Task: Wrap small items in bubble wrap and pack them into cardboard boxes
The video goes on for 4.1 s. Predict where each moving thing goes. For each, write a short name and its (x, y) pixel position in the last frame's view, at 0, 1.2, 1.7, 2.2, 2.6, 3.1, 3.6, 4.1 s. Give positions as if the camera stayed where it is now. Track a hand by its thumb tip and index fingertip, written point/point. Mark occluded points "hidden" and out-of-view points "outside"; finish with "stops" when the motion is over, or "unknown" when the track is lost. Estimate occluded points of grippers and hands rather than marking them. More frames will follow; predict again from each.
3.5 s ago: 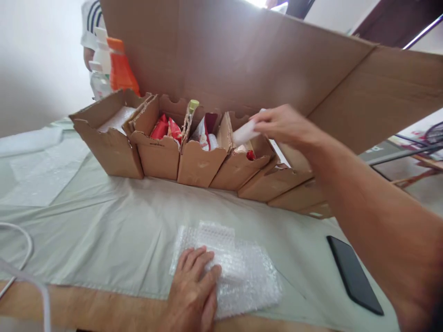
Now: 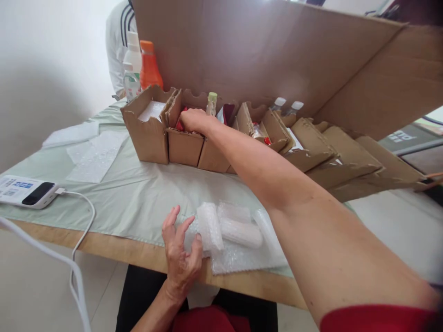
folded bubble wrap piece: (151, 112) (151, 112) (178, 112) (247, 112) (247, 219) (242, 214) (180, 169) hidden
bunch of bubble wrap pieces: (235, 236) (235, 236) (235, 236) (235, 236) (233, 241) (237, 235) (206, 186) (79, 141)
left hand: (194, 234)/(195, 219) (193, 236)/(196, 219) (191, 235)/(193, 215) (194, 236)/(190, 217) (228, 254)/(216, 218) (225, 252)/(227, 225) (174, 214)/(172, 187) (84, 165)/(61, 151)
right hand: (184, 129)/(182, 124) (245, 173)/(236, 173) (155, 122)/(153, 121) (258, 131)/(247, 124) (264, 274)/(241, 253) (270, 234)/(265, 224) (203, 202)/(201, 186) (86, 122)/(74, 97)

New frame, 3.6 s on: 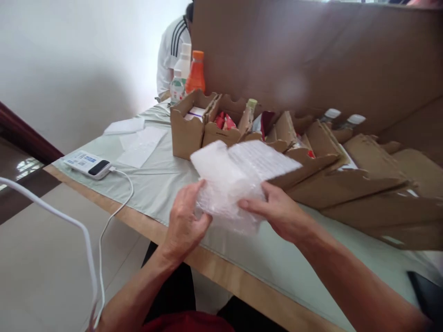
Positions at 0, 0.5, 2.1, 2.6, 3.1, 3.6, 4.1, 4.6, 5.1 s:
bunch of bubble wrap pieces: (235, 189) (131, 131) (149, 140) stops
flat folded bubble wrap piece: (125, 126) hidden hidden (131, 121) (111, 95) hidden hidden hidden hidden
cardboard box with red and pink snack packets: (412, 207) (412, 207) (412, 207) (412, 207) (412, 207) (412, 207) (412, 207) (412, 207) outside
left hand: (203, 208)/(206, 182) (133, 152)/(120, 138) (125, 120)/(123, 115) (132, 122)/(127, 118) (125, 98)/(117, 93) (158, 110)/(164, 106) (253, 243)/(256, 228) (244, 252)/(250, 235) (242, 254)/(254, 237)
right hand: (237, 201)/(233, 186) (143, 117)/(139, 97) (198, 190)/(194, 187) (201, 190)/(196, 186) (202, 188)/(196, 186) (197, 191)/(192, 188) outside/(223, 325) outside outside

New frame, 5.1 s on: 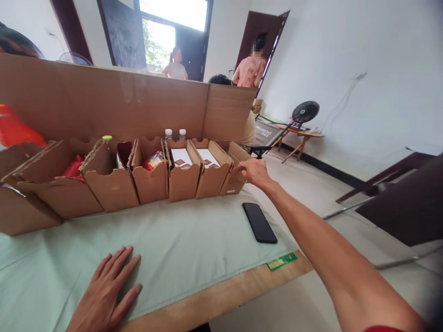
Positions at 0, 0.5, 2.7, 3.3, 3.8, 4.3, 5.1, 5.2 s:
long bubble wrap strip: hidden hidden hidden outside outside (114, 293) (149, 264) (149, 257)
cardboard box with red and pink snack packets: (236, 170) (242, 194) (165, 194) stops
left hand: (136, 284)/(140, 257) (136, 283)/(138, 258) (66, 287)/(76, 266) (73, 292)/(71, 277) outside (105, 301)/(126, 286) (82, 266)/(80, 250) (89, 265)/(86, 251)
right hand: (242, 170)/(236, 170) (251, 186)/(243, 187) (104, 269)/(100, 272) outside (44, 245)/(57, 240) (122, 278)/(127, 277) (207, 232)/(210, 233) (203, 231)/(203, 230)

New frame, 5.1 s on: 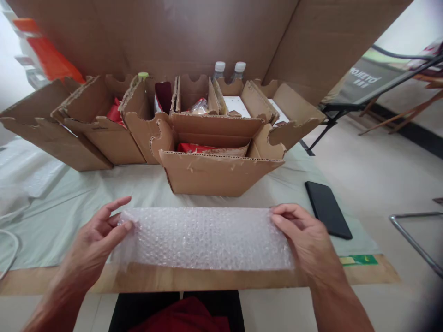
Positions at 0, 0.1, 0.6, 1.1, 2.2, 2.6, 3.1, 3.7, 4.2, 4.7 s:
long bubble wrap strip: (204, 238) (200, 226) (204, 212) (204, 212) (189, 237) (138, 260) (125, 266) (135, 217) (125, 235) (125, 244)
cardboard box with red and pink snack packets: (216, 159) (216, 159) (219, 169) (207, 155) stops
left hand: (136, 218)/(132, 200) (141, 217)/(137, 201) (179, 205)/(174, 191) (168, 212)/(162, 182) (120, 222)/(122, 225) (137, 184)/(133, 166) (112, 314)/(125, 275) (132, 231)/(127, 207) (126, 246)/(129, 230) (126, 243)/(125, 225)
right hand: (269, 213)/(272, 214) (260, 208)/(257, 206) (239, 191)/(239, 195) (246, 195)/(245, 178) (246, 232)/(247, 219) (172, 331)/(158, 296) (164, 303)/(159, 287) (164, 246)/(152, 232) (154, 236)/(148, 224) (150, 241)/(145, 230)

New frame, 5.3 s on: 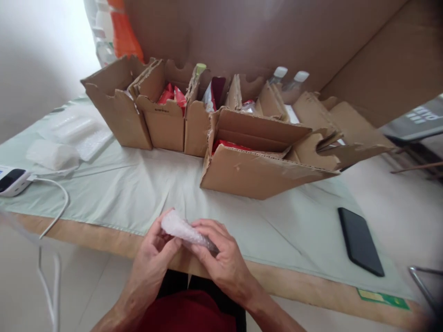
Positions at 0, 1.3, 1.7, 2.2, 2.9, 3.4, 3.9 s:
long bubble wrap strip: (187, 232) hidden hidden (226, 166) hidden hidden hidden
cardboard box with red and pink snack packets: (263, 159) (264, 169) (259, 169) (270, 165) (257, 169) (254, 148) (243, 127)
left hand: (180, 232)/(176, 212) (222, 189)/(239, 187) (221, 189)/(237, 186) (223, 188)/(239, 176) (231, 184)/(219, 165) (219, 186)/(197, 163) (178, 189)/(162, 152)

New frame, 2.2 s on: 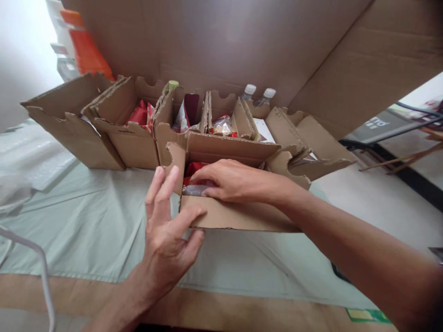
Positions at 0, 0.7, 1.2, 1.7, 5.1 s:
cardboard box with red and pink snack packets: (239, 189) (230, 188) (212, 175) (182, 162) (339, 167)
cardboard box with a white carton: (318, 149) (318, 149) (318, 149) (318, 149) (333, 307)
left hand: (191, 218)/(203, 208) (200, 212)/(190, 187) (165, 237)/(149, 200) unknown
right hand: (205, 187)/(197, 189) (258, 219)/(256, 205) (276, 246)/(272, 227) (278, 275)/(274, 220) unknown

